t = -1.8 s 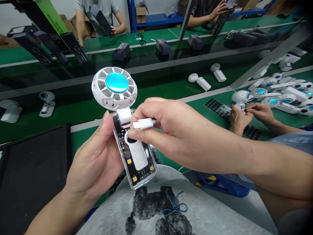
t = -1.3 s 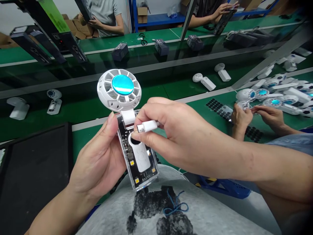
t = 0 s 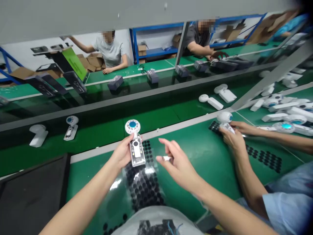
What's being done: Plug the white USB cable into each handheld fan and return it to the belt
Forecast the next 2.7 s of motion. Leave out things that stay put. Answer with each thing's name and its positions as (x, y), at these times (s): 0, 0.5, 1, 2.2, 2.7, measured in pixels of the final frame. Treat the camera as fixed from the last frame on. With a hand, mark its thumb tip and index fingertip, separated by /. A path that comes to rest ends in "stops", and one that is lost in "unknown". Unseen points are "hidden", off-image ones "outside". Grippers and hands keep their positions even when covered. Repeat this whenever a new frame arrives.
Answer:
white USB cable: (166, 158) (170, 154) (172, 151) (163, 156) (154, 164)
white handheld fan: (135, 142) (152, 104) (146, 100) stops
white handheld fan: (71, 128) (71, 128) (71, 128) (102, 123) (144, 156)
left hand: (135, 134)/(140, 136) (150, 104)/(150, 105) (132, 128)/(130, 125) (108, 123)/(106, 121) (152, 144)/(150, 148)

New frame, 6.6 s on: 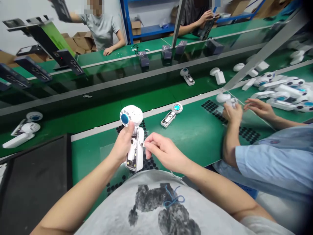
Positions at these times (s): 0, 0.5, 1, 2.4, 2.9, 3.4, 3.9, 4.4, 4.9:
white USB cable: (144, 146) (148, 148) (159, 137) (151, 116) (146, 124) (143, 127) (142, 127) (144, 129) (148, 160)
white handheld fan: (134, 137) (138, 144) (113, 131) (126, 126) (124, 130) (123, 126) (123, 127) (123, 129) (111, 122)
left hand: (132, 121)/(140, 131) (146, 137)/(146, 131) (117, 123)/(119, 125) (119, 114)/(134, 116) (111, 116)/(129, 109) (108, 116)/(122, 101) (111, 116)/(125, 103) (111, 118)/(124, 104) (99, 111)/(122, 108)
right hand: (146, 144)/(145, 149) (146, 150)/(149, 154) (154, 138)/(156, 140) (140, 121)/(146, 129) (130, 131)/(138, 143) (129, 133)/(136, 143) (130, 132)/(137, 141) (130, 134)/(136, 137) (126, 156)/(116, 136)

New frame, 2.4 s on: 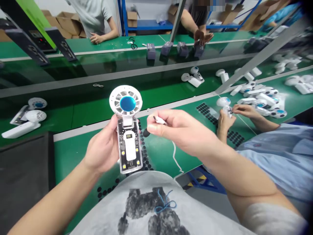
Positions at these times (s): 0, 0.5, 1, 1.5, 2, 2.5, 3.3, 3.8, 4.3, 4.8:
white USB cable: (159, 120) (161, 132) (156, 135) (153, 135) (154, 136) (161, 174) (168, 136) (162, 130) (156, 123) (147, 112)
white handheld fan: (128, 129) (134, 140) (131, 134) (133, 135) (133, 138) (117, 128) (137, 92) (146, 86) stops
white handheld fan: (28, 110) (28, 110) (28, 110) (28, 110) (28, 110) (28, 110) (28, 110) (28, 110) (65, 55) (135, 100)
left hand: (118, 114)/(135, 117) (113, 118)/(136, 111) (110, 119)/(127, 101) (112, 119)/(130, 103) (113, 121)/(129, 105) (96, 112)/(125, 109) (137, 89)/(138, 92) (109, 81)/(100, 78) (81, 85)/(79, 84) (139, 95)/(138, 102)
right hand: (146, 125)/(153, 134) (141, 140)/(151, 155) (139, 142)/(148, 155) (139, 140)/(146, 151) (138, 142)/(145, 146) (135, 170)/(120, 144) (161, 137)/(157, 130) unknown

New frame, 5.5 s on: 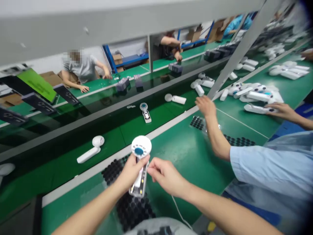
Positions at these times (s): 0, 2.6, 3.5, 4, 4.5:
white USB cable: (148, 167) (186, 149) (133, 187) (141, 192) (144, 190)
white handheld fan: (140, 166) (167, 141) stops
white handheld fan: (91, 150) (118, 136) (117, 184) (127, 195) (133, 194)
left hand: (149, 155)/(147, 152) (123, 135)/(120, 134) (127, 163)/(127, 168) (139, 180)/(140, 169) (143, 178)/(142, 170)
right hand: (149, 168)/(152, 174) (186, 149)/(184, 151) (134, 188)/(135, 190) (142, 193)/(146, 196) (144, 193)/(147, 197)

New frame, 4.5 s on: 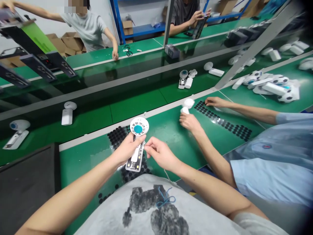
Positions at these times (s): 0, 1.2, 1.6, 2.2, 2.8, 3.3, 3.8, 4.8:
white USB cable: (145, 146) (167, 126) (158, 124) (141, 132) (139, 144) (141, 146) (162, 133) (159, 128)
white handheld fan: (137, 144) (167, 113) stops
white handheld fan: (68, 113) (75, 105) (91, 104) (130, 128) (128, 141) (134, 141) (133, 124) (166, 118)
white handheld fan: (17, 134) (17, 134) (17, 134) (17, 134) (17, 134) (17, 134) (17, 134) (70, 114)
left hand: (146, 136)/(145, 133) (92, 106)/(82, 100) (95, 106)/(99, 106) (137, 122)/(140, 122) (138, 134)/(137, 130) (143, 136)/(141, 132) (137, 117)/(134, 119) (78, 109)/(79, 110)
right hand: (145, 147)/(147, 150) (162, 128)/(165, 126) (158, 123)/(158, 126) (142, 132)/(142, 134) (139, 146)/(140, 149) (139, 148)/(141, 150) (164, 132)/(165, 136) (158, 129)/(160, 131)

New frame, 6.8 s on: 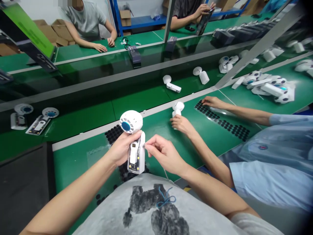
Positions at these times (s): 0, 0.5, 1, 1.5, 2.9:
white USB cable: (145, 146) (145, 147) (145, 146) (153, 141) (143, 127)
white handheld fan: (134, 142) (136, 144) (137, 139) (136, 131) (157, 110)
white handheld fan: (43, 121) (43, 121) (43, 121) (43, 121) (102, 111)
left hand: (143, 132)/(141, 134) (147, 136)/(145, 135) (146, 135)/(144, 133) (139, 126)/(135, 124) (104, 105)/(108, 112)
right hand: (146, 146)/(146, 148) (146, 149)/(148, 153) (146, 147)/(152, 154) (158, 138)/(162, 146) (144, 127)/(144, 134)

